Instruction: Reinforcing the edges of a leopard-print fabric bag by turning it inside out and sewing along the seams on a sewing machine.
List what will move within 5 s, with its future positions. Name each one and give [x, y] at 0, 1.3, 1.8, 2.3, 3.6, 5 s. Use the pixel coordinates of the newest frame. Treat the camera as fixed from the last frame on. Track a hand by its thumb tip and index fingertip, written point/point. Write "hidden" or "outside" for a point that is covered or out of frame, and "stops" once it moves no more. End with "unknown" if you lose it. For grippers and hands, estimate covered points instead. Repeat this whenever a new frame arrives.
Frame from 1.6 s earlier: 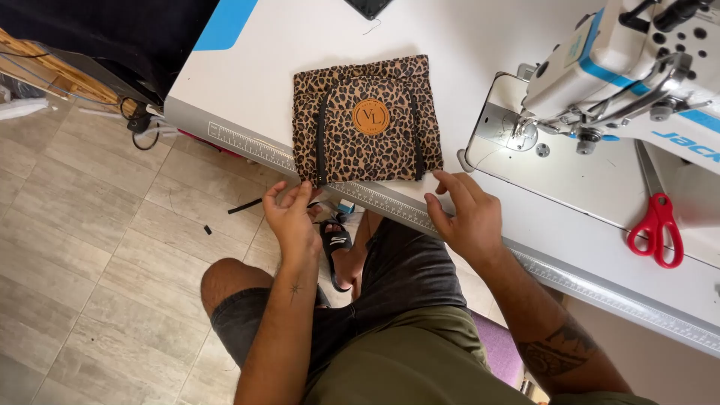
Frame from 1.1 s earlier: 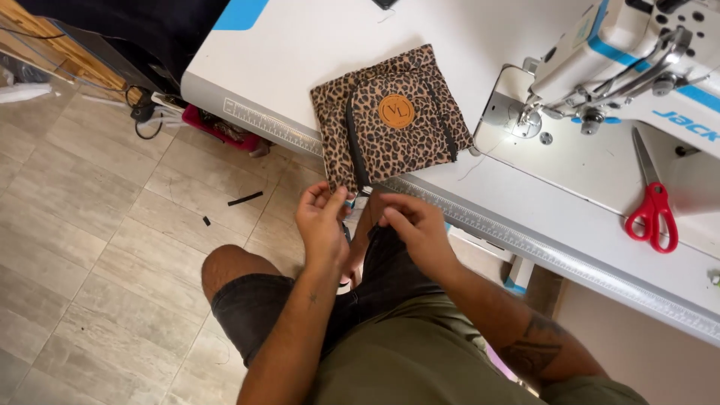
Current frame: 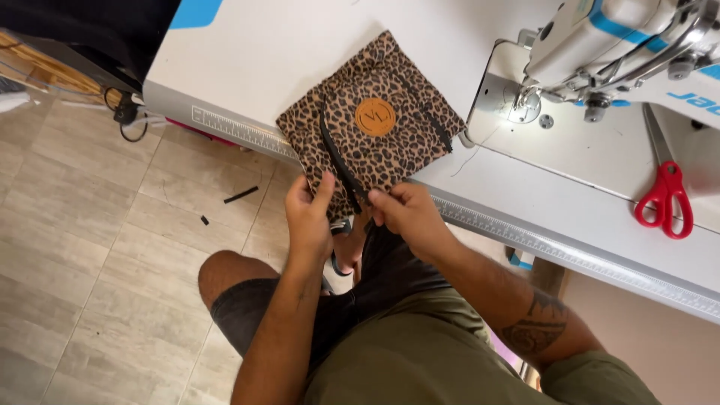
leopard-print panel with round VL patch: [380, 130] [385, 32] [478, 74] [350, 54] [362, 91] [359, 95]
U-shaped leopard-print fabric piece: [339, 81] [309, 21] [307, 20] [311, 10] [315, 21] [329, 10]
left hand: [330, 166]/[330, 177] [327, 120]/[294, 61] [320, 111]/[292, 52] [324, 112]/[292, 57] [322, 90]/[306, 60] [333, 62]/[339, 33]
right hand: [370, 192]/[383, 214] [464, 15]/[468, 50] [557, 71]/[557, 122] [389, 88]/[391, 114] [396, 150]/[397, 119] [394, 148]/[390, 119]

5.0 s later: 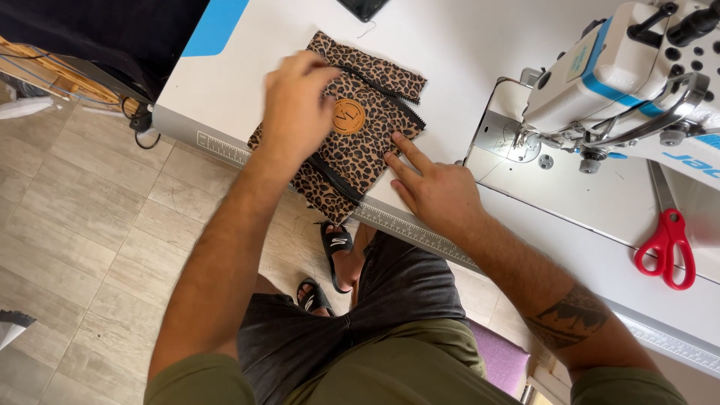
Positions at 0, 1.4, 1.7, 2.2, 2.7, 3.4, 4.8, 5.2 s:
leopard-print panel with round VL patch: [358, 129] [362, 166] [356, 172] [363, 183] [385, 327] outside outside outside
U-shaped leopard-print fabric piece: [332, 49] [295, 73] [270, 103] [267, 148] [271, 315] outside outside outside
left hand: [333, 97]/[341, 71] [396, 112]/[399, 105] [381, 118]/[382, 112] [360, 123]/[374, 119] [352, 279]/[361, 273] outside [386, 402]/outside [381, 400]/outside
right hand: [390, 182]/[387, 154] [394, 183]/[387, 163] [404, 172]/[403, 154] [447, 335]/[448, 336] [456, 367]/[439, 359] outside/[451, 404] [405, 394]/[414, 391] outside

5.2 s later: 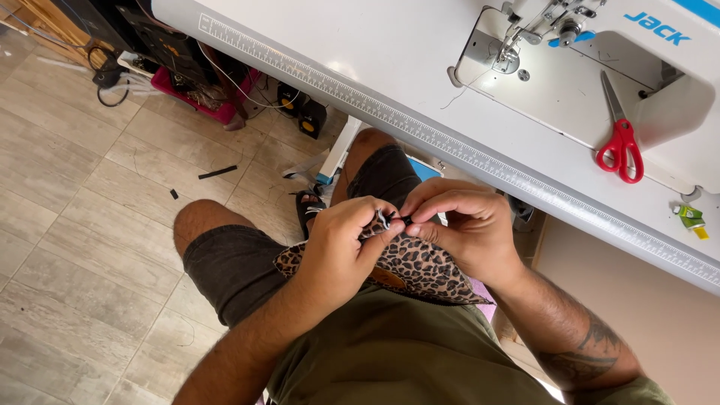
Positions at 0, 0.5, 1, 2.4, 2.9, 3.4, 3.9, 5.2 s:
leopard-print panel with round VL patch: [419, 268] [418, 257] [417, 255] [411, 249] [415, 253] [409, 252] [409, 246] [397, 170]
U-shaped leopard-print fabric piece: [290, 260] [290, 255] [289, 254] [263, 247] [262, 230] [267, 234] [269, 230] [266, 255]
left hand: [393, 215]/[395, 219] [397, 215]/[395, 212] [396, 212]/[400, 210] [362, 206]/[362, 208] [377, 225]/[378, 220] [378, 236]/[383, 230] [384, 240]/[384, 190] [372, 188]/[371, 172]
right hand: [401, 233]/[412, 224] [403, 226]/[406, 212] [402, 226]/[403, 210] [396, 218]/[392, 211] [396, 226]/[391, 222] [390, 239]/[388, 234] [388, 230]/[384, 219] [379, 212]/[377, 214]

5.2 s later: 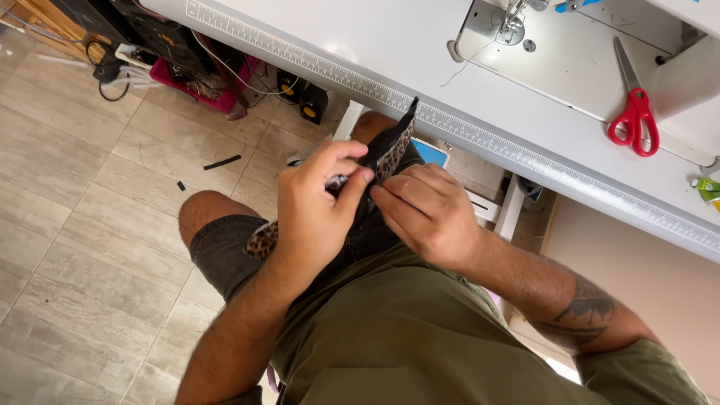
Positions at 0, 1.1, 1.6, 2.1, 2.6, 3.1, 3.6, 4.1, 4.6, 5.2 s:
leopard-print panel with round VL patch: [393, 149] [383, 143] [351, 178] [402, 80] [329, 52] [371, 53] outside [371, 12] [370, 27] [372, 33]
U-shaped leopard-print fabric piece: [263, 240] [366, 88] [372, 83] [360, 60] [288, 45] outside outside outside outside outside
left hand: [369, 169]/[366, 152] [379, 113]/[357, 38] [363, 100]/[331, 18] [374, 105]/outside outside outside outside outside [298, 74]/[287, 59] [289, 90]/[275, 88]
right hand: [376, 192]/[374, 194] [332, 204]/[335, 198] [363, 147]/[364, 143] [378, 123]/[379, 119] [376, 200]/[380, 200] [443, 35]/[437, 34] [444, 14]/[444, 17] [453, 37]/[453, 36] [438, 50]/[439, 49] [440, 49]/[443, 52]

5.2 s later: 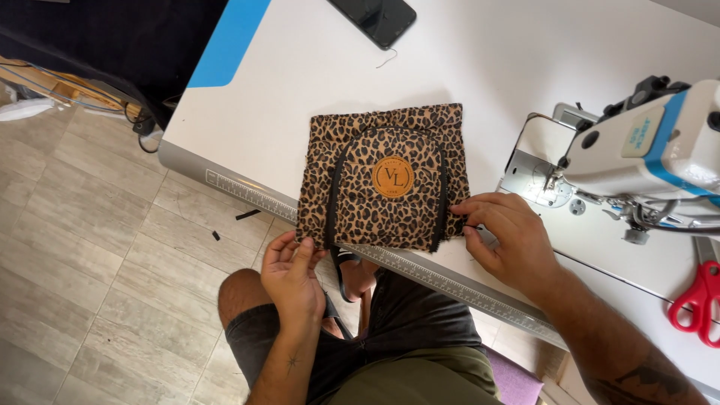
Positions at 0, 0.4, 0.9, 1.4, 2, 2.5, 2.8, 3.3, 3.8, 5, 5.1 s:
leopard-print panel with round VL patch: [390, 188] [390, 188] [390, 188] [389, 186] [389, 198] [389, 206] [391, 214] [378, 211] [380, 194] [389, 141] [387, 131]
U-shaped leopard-print fabric piece: [387, 118] [387, 117] [387, 117] [383, 116] [368, 131] [345, 142] [340, 156] [328, 132] [302, 140] [336, 126] [362, 98]
left hand: [306, 240]/[292, 235] [362, 261]/[335, 233] [374, 269]/[341, 232] [309, 231]/[279, 212] [317, 241]/[305, 233] [335, 251]/[316, 237] [329, 253]/[313, 234] [311, 220]/[314, 205] [310, 227]/[312, 210] [321, 172]/[312, 124] [334, 133]/[310, 82]
right hand: [465, 227]/[468, 230] [468, 228]/[461, 224] [472, 218]/[475, 225] [484, 204]/[486, 194] [434, 133]/[434, 122] [393, 142]/[394, 132] [393, 151]/[393, 139] [384, 133]/[392, 125] [390, 144]/[389, 130] [420, 118]/[417, 137] [420, 107]/[415, 122]

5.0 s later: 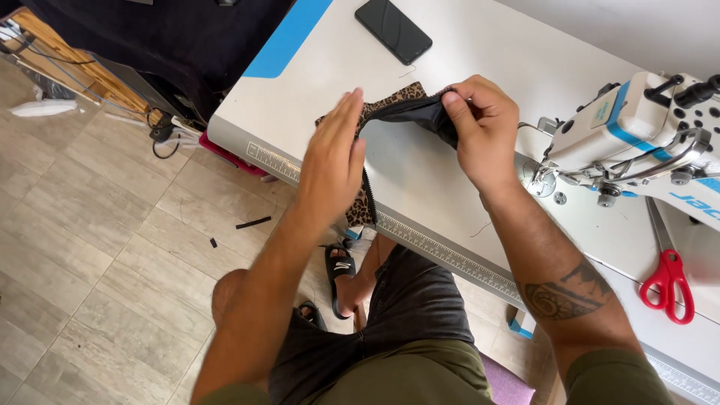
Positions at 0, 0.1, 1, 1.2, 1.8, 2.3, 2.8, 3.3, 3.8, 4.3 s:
leopard-print panel with round VL patch: [422, 113] [420, 106] [587, 271] [539, 285] [517, 264] [480, 245] [416, 115] [399, 128] stops
U-shaped leopard-print fabric piece: [377, 104] [393, 93] [391, 75] [374, 79] [378, 84] [378, 84] [378, 84] [363, 83] [372, 84] [375, 84]
left hand: [362, 138]/[362, 95] [369, 116]/[356, 73] [365, 94]/[379, 71] [425, 133]/[460, 129] [375, 198]/[343, 157] [403, 242]/[392, 221] [370, 208]/[355, 183] [369, 206]/[356, 182] [362, 198]/[358, 187] [361, 170]/[355, 182]
right hand: [449, 92]/[445, 107] [450, 84]/[444, 97] [688, 295]/[684, 322] [657, 334]/[628, 324] [609, 298]/[592, 290] [558, 268]/[544, 268] [388, 158]/[387, 153] [368, 192]/[365, 179] [369, 189]/[369, 181] [371, 190]/[373, 182]

